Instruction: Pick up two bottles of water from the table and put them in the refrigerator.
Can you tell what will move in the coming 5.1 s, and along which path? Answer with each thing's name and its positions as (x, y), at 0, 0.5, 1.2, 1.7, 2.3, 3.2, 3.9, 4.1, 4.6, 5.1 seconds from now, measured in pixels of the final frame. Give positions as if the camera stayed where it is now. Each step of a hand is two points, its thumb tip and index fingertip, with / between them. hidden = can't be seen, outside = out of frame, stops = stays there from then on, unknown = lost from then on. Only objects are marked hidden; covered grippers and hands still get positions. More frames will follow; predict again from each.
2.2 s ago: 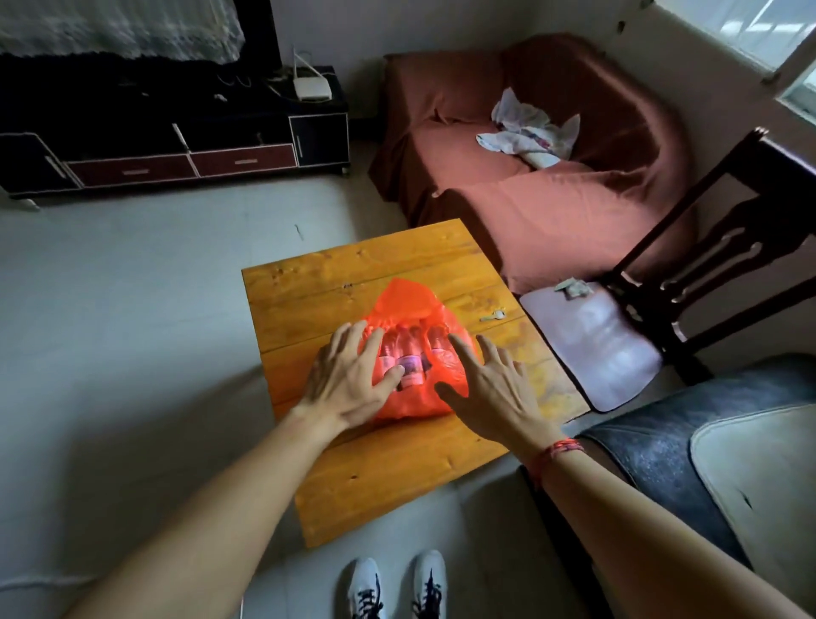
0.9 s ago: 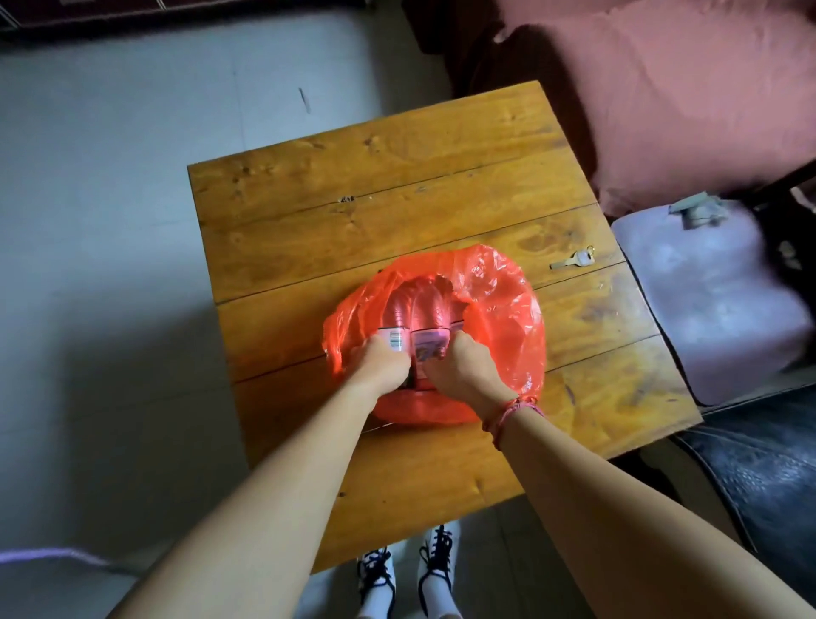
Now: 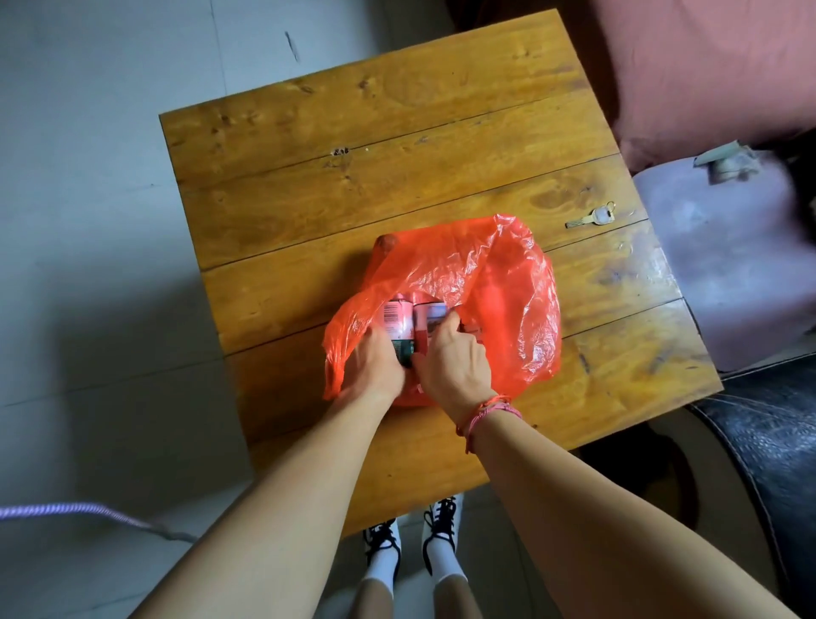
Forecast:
green-capped water bottle: (398, 324) (392, 305) (422, 349) (486, 381) hidden hidden hidden hidden hidden hidden
red-capped water bottle: (431, 324) (437, 305) (479, 316) (687, 403) hidden hidden hidden hidden hidden hidden
left hand: (399, 362)/(374, 322) (406, 339)/(380, 319) (449, 292)/(444, 317) (538, 427)/(505, 377) unknown
right hand: (427, 349)/(452, 320) (422, 309)/(441, 319) (465, 290)/(471, 314) (671, 487)/(571, 407) unknown

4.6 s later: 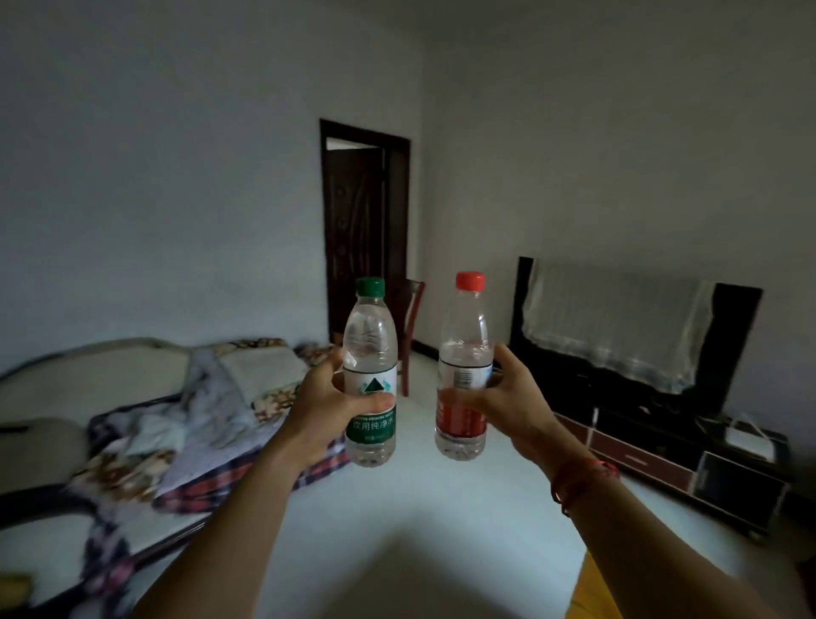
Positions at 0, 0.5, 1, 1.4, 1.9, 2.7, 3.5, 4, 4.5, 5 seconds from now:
green-capped water bottle: (370, 374) (90, 430) outside hidden hidden hidden hidden hidden hidden hidden
red-capped water bottle: (465, 368) (221, 391) outside hidden hidden hidden hidden hidden hidden hidden
left hand: (392, 403)/(377, 362) (137, 460)/(101, 411) outside unknown
right hand: (443, 402)/(462, 356) (204, 439)/(214, 376) outside unknown

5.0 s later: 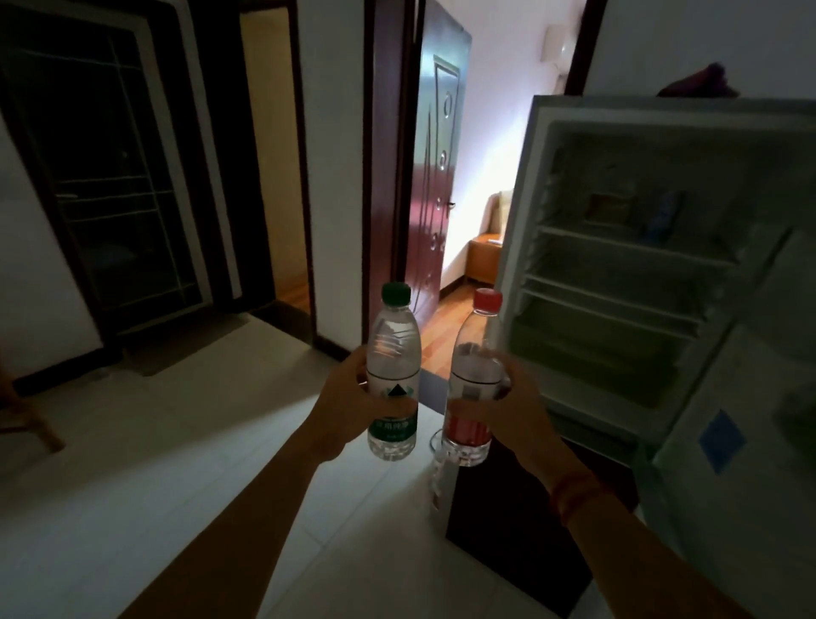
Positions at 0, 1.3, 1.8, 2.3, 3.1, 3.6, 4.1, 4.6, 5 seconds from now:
green-capped water bottle: (393, 373) (609, 310) (664, 374) (676, 387) (690, 434) (718, 488) (743, 532) (750, 552) (745, 546)
red-capped water bottle: (476, 379) (652, 348) (708, 438) (714, 451) (711, 497) (752, 569) outside outside outside
left hand: (412, 400)/(395, 353) (602, 330)/(618, 310) (645, 396)/(679, 377) (660, 405)/(699, 388) (673, 454)/(710, 438) (693, 506)/(739, 495) (714, 554)/(765, 539) (718, 571)/(778, 563) (717, 568)/(778, 555)
right hand: (451, 406)/(473, 360) (620, 346)/(659, 334) (662, 420)/(724, 428) (668, 432)/(729, 442) (672, 475)/(729, 489) (700, 532)/(782, 569) (722, 580)/outside (722, 590)/outside (719, 589)/outside

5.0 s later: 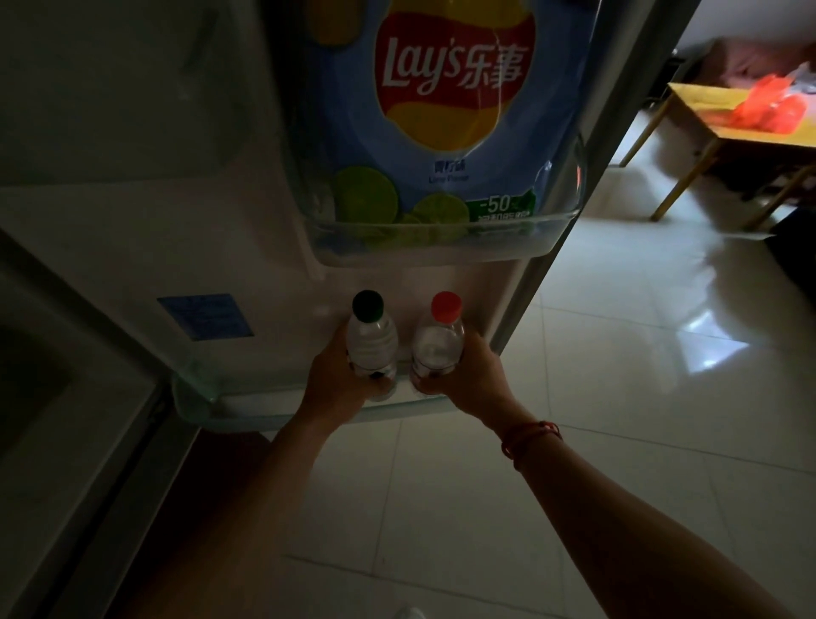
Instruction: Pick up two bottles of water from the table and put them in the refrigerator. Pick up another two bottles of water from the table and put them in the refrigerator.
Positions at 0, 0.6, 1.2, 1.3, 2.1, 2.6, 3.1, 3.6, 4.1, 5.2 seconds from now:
left hand: (396, 378)/(374, 321) (389, 378)/(372, 334) (387, 368)/(353, 320) (381, 365)/(338, 313) (373, 399)/(310, 325) (435, 457)/(381, 352) outside outside outside outside
right hand: (415, 382)/(441, 330) (430, 377)/(452, 319) (431, 373)/(463, 309) (437, 364)/(471, 300) (466, 381)/(507, 280) (531, 462)/(601, 342) outside outside outside outside

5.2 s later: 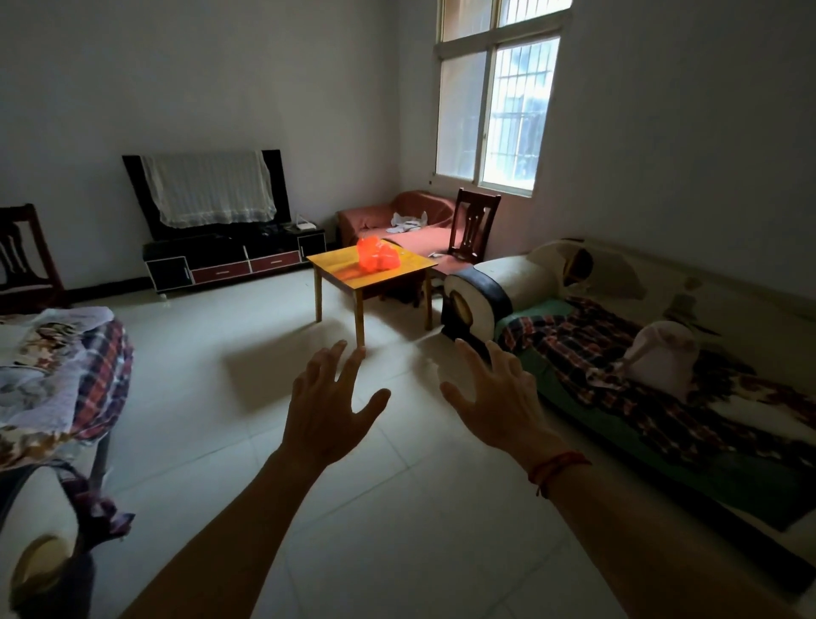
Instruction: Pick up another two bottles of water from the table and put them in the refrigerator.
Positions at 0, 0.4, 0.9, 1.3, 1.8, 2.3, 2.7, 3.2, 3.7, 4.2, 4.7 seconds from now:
left hand: (385, 392)/(361, 353) (394, 294)/(376, 277) (376, 243)/(364, 238) (379, 230)/(370, 224) (389, 213)/(380, 210) (380, 209)/(372, 207) (376, 208)/(369, 208) (376, 216)/(369, 219) (377, 226)/(371, 229) (368, 250)/(367, 247) (375, 245)/(370, 241)
right hand: (444, 383)/(460, 337) (431, 295)/(442, 268) (406, 249)/(416, 236) (400, 226)/(408, 219) (407, 217)/(412, 209) (395, 216)/(399, 207) (389, 214)/(393, 207) (389, 221)/(392, 216) (383, 228)/(385, 224) (371, 245)/(373, 248) (388, 244)/(390, 242)

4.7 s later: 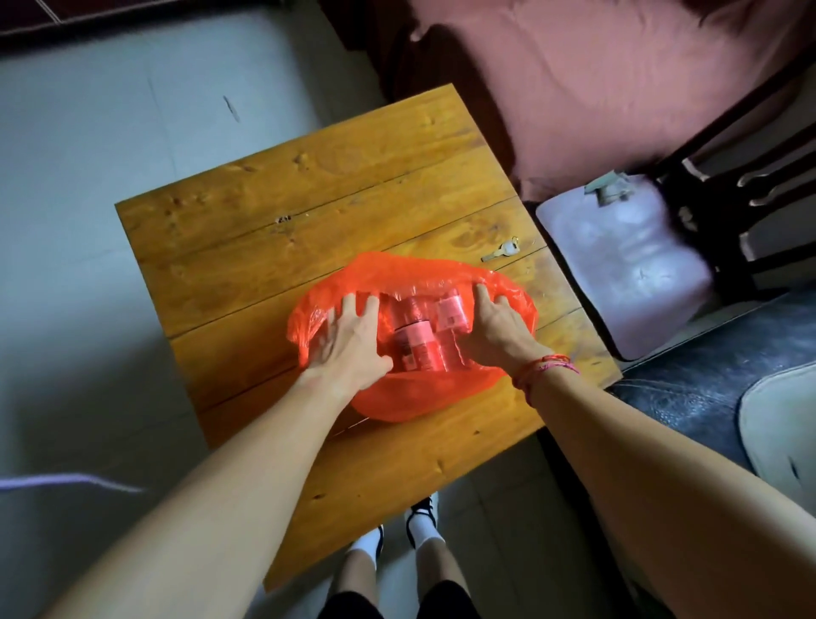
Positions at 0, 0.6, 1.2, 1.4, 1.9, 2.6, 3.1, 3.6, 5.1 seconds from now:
red-capped water bottle: (417, 342) (420, 347) (419, 345) (417, 343) (417, 387) hidden hidden hidden hidden
white-capped water bottle: (453, 322) (453, 334) (455, 343) (455, 346) (477, 401) hidden hidden hidden hidden
left hand: (388, 358)/(374, 295) (448, 342)/(424, 340) (432, 335)/(406, 331) (427, 329)/(413, 327) (477, 342)/(406, 358) unknown
right hand: (460, 335)/(474, 285) (440, 333)/(454, 339) (435, 333)/(450, 346) (440, 325)/(451, 339) (451, 365)/(454, 381) unknown

